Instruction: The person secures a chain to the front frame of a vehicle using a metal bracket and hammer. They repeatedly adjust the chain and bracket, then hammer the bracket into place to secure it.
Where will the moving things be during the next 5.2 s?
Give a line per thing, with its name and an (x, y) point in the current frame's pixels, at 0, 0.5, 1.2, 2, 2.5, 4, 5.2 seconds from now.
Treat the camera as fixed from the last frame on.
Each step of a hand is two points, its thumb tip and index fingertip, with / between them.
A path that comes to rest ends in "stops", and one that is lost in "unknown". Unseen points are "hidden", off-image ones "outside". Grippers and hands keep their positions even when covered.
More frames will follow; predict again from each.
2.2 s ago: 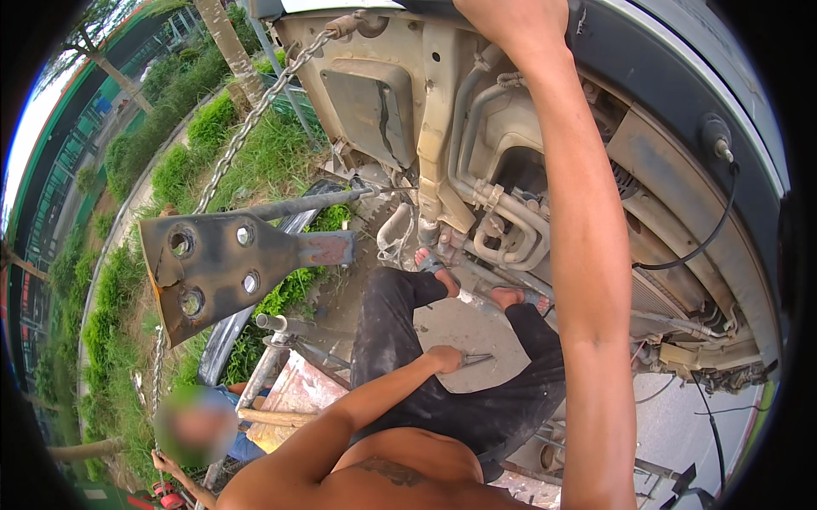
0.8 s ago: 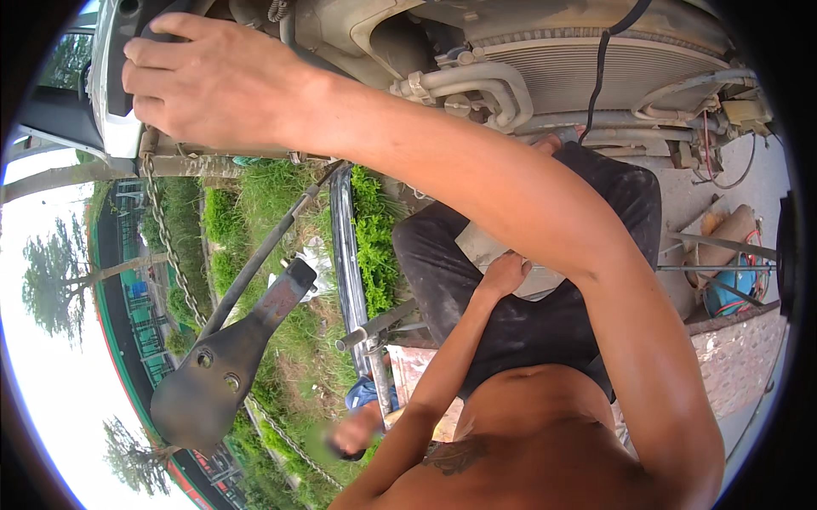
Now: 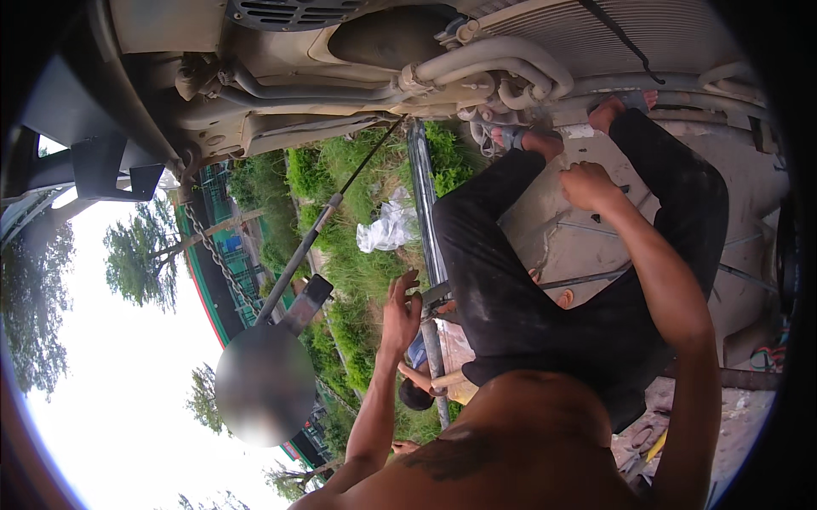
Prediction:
left hand: (417, 296)/(417, 273) (205, 294)/(207, 280) (168, 247)/(189, 243) (174, 225)/(188, 242) (177, 228)/(192, 239) (183, 221)/(183, 224) (183, 221)/(183, 224)
right hand: (567, 192)/(569, 183) (573, 201)/(575, 193) (560, 217)/(558, 207) (552, 228)/(547, 213) (538, 231)/(549, 216) (547, 221)/(543, 210) (547, 225)/(543, 212)

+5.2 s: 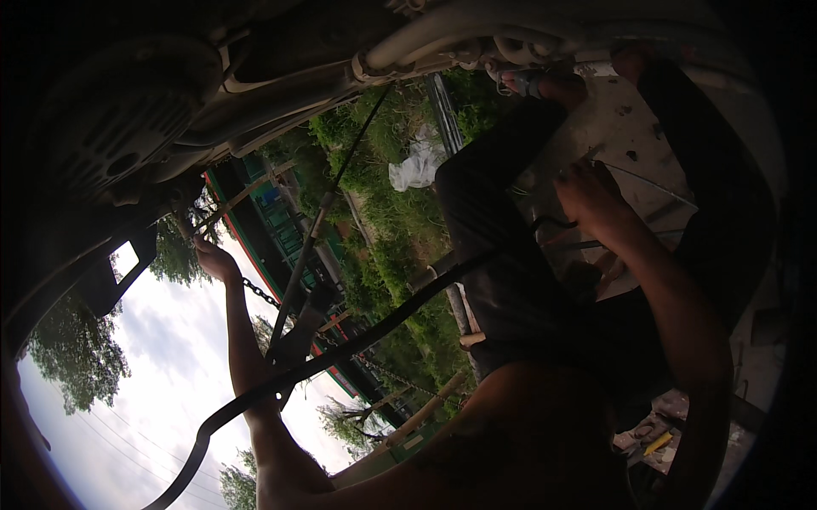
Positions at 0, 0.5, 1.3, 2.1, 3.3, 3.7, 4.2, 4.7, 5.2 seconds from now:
long steel chain with hook: (259, 293) (260, 295) (256, 284) (255, 289) (258, 294) (266, 288) (276, 322) stops
left hand: (195, 238)/(198, 236) (196, 238)/(199, 236) (199, 235)/(205, 234) (199, 235)/(202, 232) (201, 239)/(209, 240) (203, 229)/(210, 226) (214, 328)/(204, 302) (287, 498)/outside (290, 480)/(289, 503)
right hand: (563, 204)/(560, 185) (564, 204)/(562, 188) (556, 212)/(552, 195) (584, 171)/(577, 153) (590, 185)/(586, 168) (583, 166)/(584, 156) (633, 137)/(637, 122) (637, 149)/(643, 135) (655, 181)/(660, 164)

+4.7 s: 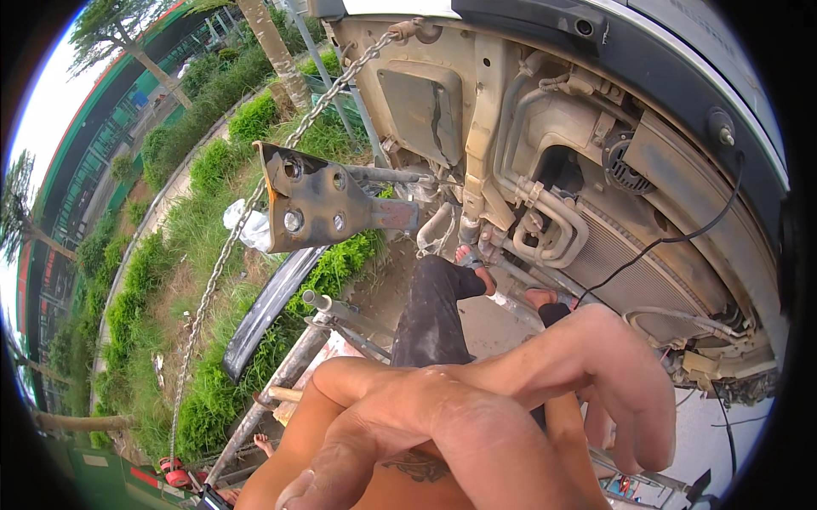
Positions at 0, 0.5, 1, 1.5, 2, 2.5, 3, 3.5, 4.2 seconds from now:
long steel chain with hook: (245, 214) (245, 214) (245, 214) (245, 214) (331, 96) (342, 102) (350, 108) (357, 112) (278, 129)
left hand: outside (460, 457)/(573, 500) (424, 433)/(562, 469) (406, 333)/(407, 316) (249, 161)/(249, 161) (358, 115)/(350, 128) (353, 125)/(342, 142) (275, 140)/(276, 167) (289, 141)/(283, 174)
right hand: (515, 333)/(518, 330) (514, 353)/(518, 349) (511, 354)/(515, 353) (546, 340)/(546, 333) (550, 431)/(553, 426) (577, 272)/(582, 268) (467, 16)/(475, 9) (505, 6)/(521, 11) (496, 5)/(522, 9)

